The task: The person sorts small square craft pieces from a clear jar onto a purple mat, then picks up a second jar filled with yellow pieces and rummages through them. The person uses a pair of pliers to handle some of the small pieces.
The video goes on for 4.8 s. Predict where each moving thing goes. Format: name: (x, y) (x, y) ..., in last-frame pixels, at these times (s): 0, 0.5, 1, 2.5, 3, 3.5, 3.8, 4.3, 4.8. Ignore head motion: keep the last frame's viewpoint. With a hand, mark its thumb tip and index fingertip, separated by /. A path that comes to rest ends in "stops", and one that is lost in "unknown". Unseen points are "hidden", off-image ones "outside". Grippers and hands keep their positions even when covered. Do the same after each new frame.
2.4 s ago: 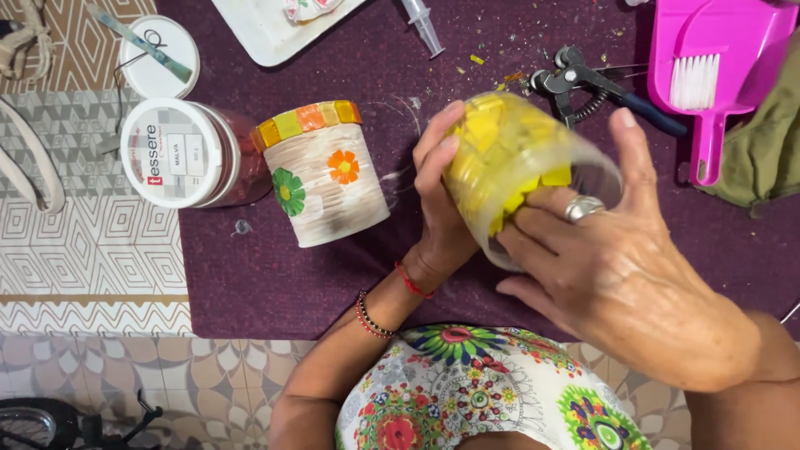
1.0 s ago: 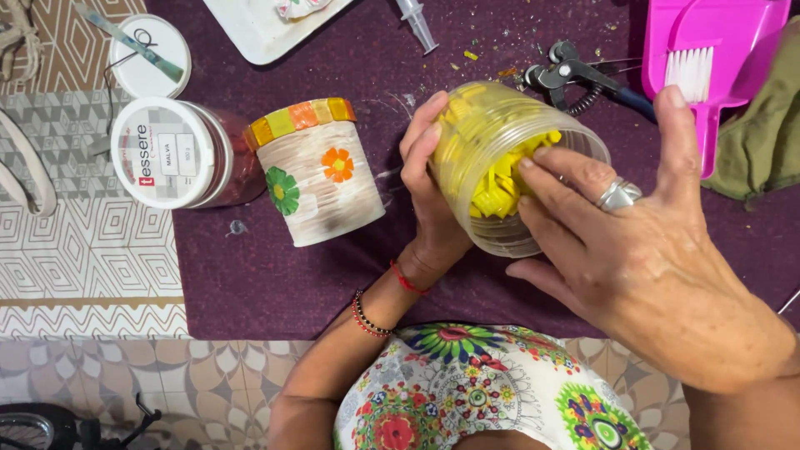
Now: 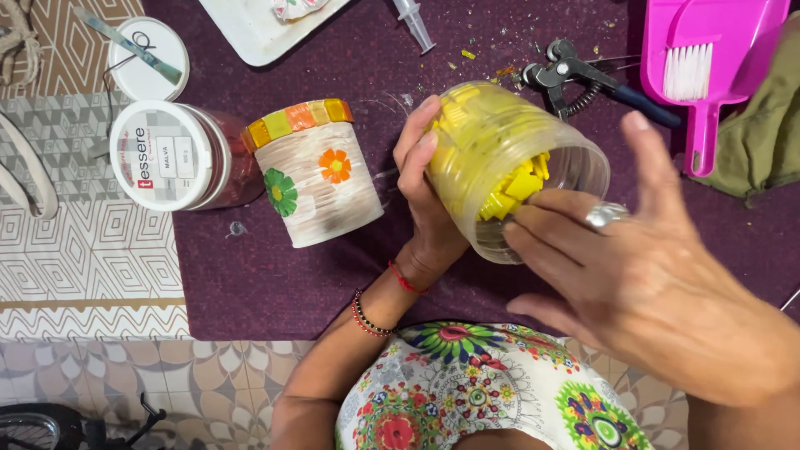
clear plastic jar of yellow tiles: (515, 170) (519, 170) (517, 168) (509, 163) (518, 175) (502, 168) (506, 170) (506, 181) (498, 178)
left hand: (482, 163)/(430, 146) (482, 162)/(434, 141) (482, 163)/(433, 139) (472, 150)/(431, 127) (484, 171)/(445, 158) (464, 160)/(416, 142) (473, 168)/(422, 148) (473, 169)/(425, 164) (414, 155)/(418, 129)
right hand: (525, 291)/(531, 204) (469, 267)/(489, 182) (664, 120)/(517, 176) (491, 210)/(516, 169) (528, 201)/(458, 152) (507, 197)/(504, 190) (465, 212)/(503, 175) (487, 189)/(469, 176) (455, 220)/(457, 209)

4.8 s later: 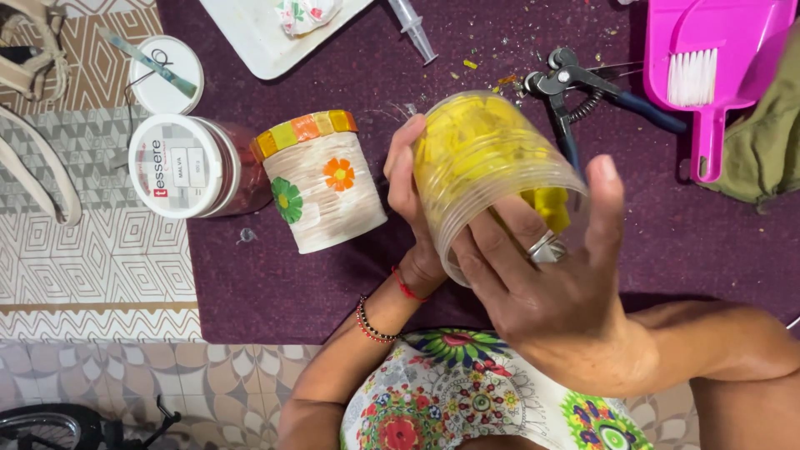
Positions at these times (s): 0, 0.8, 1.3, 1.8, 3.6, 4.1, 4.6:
clear plastic jar of yellow tiles: (498, 184) (525, 157) (524, 177) (525, 152) (522, 172) (519, 164) (510, 162)
left hand: (414, 162)/(419, 137) (453, 179)/(455, 112) (411, 154)/(512, 139) (426, 148)/(497, 128) (426, 185)/(481, 137) (413, 179)/(492, 144) (417, 179)/(484, 152)
right hand: (455, 226)/(455, 215) (576, 190)/(543, 163) (572, 227)/(507, 239) (584, 185)/(573, 180) (498, 200)/(466, 164) (525, 196)/(514, 198) (493, 226)/(483, 208)

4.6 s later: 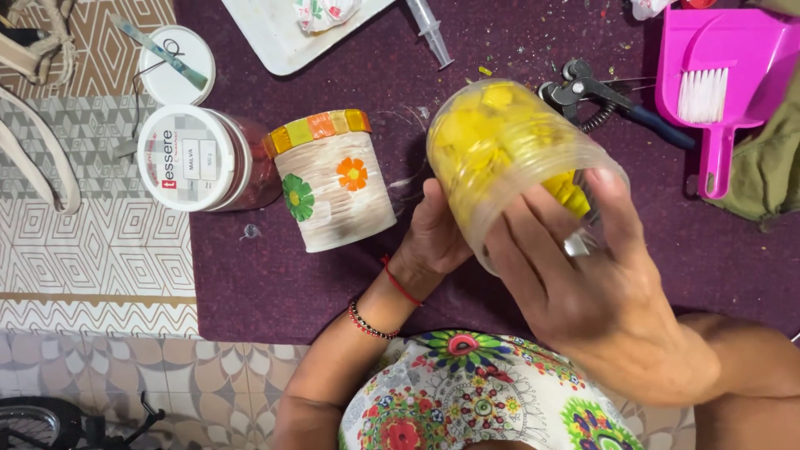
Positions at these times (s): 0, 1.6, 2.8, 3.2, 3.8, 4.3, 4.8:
left hand: (429, 184)/(496, 161) (425, 168)/(497, 143) (429, 170)/(501, 144) (430, 176)/(497, 152) (419, 175)/(481, 151) (436, 192)/(487, 160) (422, 180)/(487, 158)
right hand: (511, 235)/(502, 217) (775, 154)/(591, 196) (571, 228)/(547, 185) (508, 267)/(537, 209) (499, 247)/(508, 258) (515, 205)/(463, 194) (539, 245)/(496, 221)

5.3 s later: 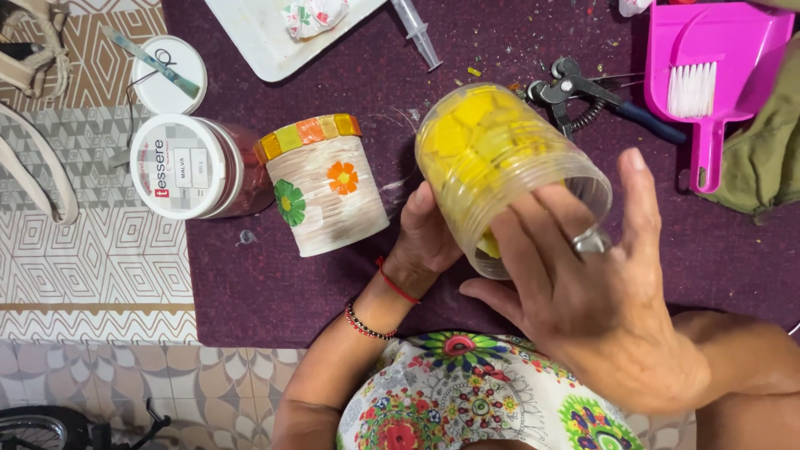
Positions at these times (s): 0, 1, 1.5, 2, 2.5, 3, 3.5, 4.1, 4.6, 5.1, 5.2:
clear plastic jar of yellow tiles: (510, 177) (514, 81) (500, 83) (501, 86) (498, 91) (499, 104) (502, 105) (517, 112) (505, 99) (500, 69) (505, 69)
left hand: (427, 189)/(479, 161) (444, 114)/(458, 71) (402, 120)/(448, 74) (408, 116)/(467, 79) (407, 115)/(452, 77) (403, 125)/(458, 89) (407, 119)/(457, 92) (437, 129)/(462, 92) (418, 120)/(459, 82) (403, 115)/(471, 78) (408, 114)/(482, 78)
right hand: (455, 277)/(513, 217) (549, 212)/(556, 77) (541, 183)/(536, 178) (501, 198)/(515, 202) (505, 180)/(511, 164) (488, 181)/(483, 152) (508, 210)/(512, 202) (541, 119)/(515, 106) (550, 76)/(557, 47) (526, 194)/(529, 178) (517, 173)/(525, 160)

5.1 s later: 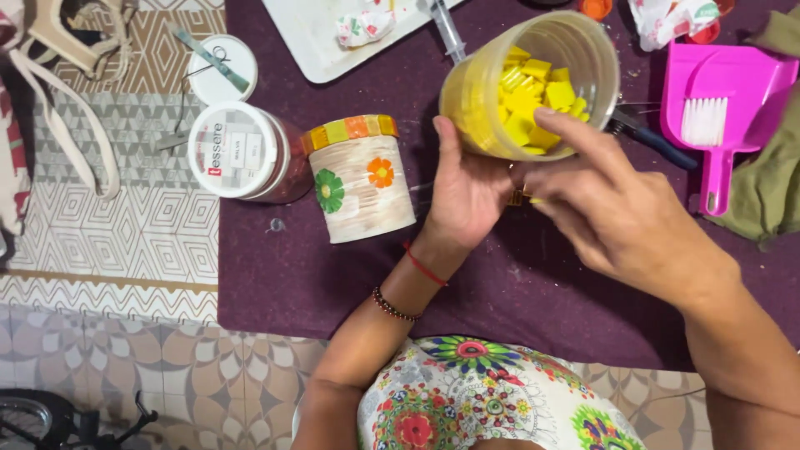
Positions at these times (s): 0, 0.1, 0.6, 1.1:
clear plastic jar of yellow tiles: (530, 87) (537, 86) (541, 39) (494, 19)
small yellow tile piece: (534, 200) (535, 187) (541, 114) (525, 90)
left hand: (439, 121)/(501, 94) (444, 121)/(513, 95) (466, 109)/(508, 72) (518, 92)/outside
right hand: (550, 195)/(555, 180) (542, 177)/(551, 165) (551, 113)/(560, 101) (543, 86)/(554, 79)

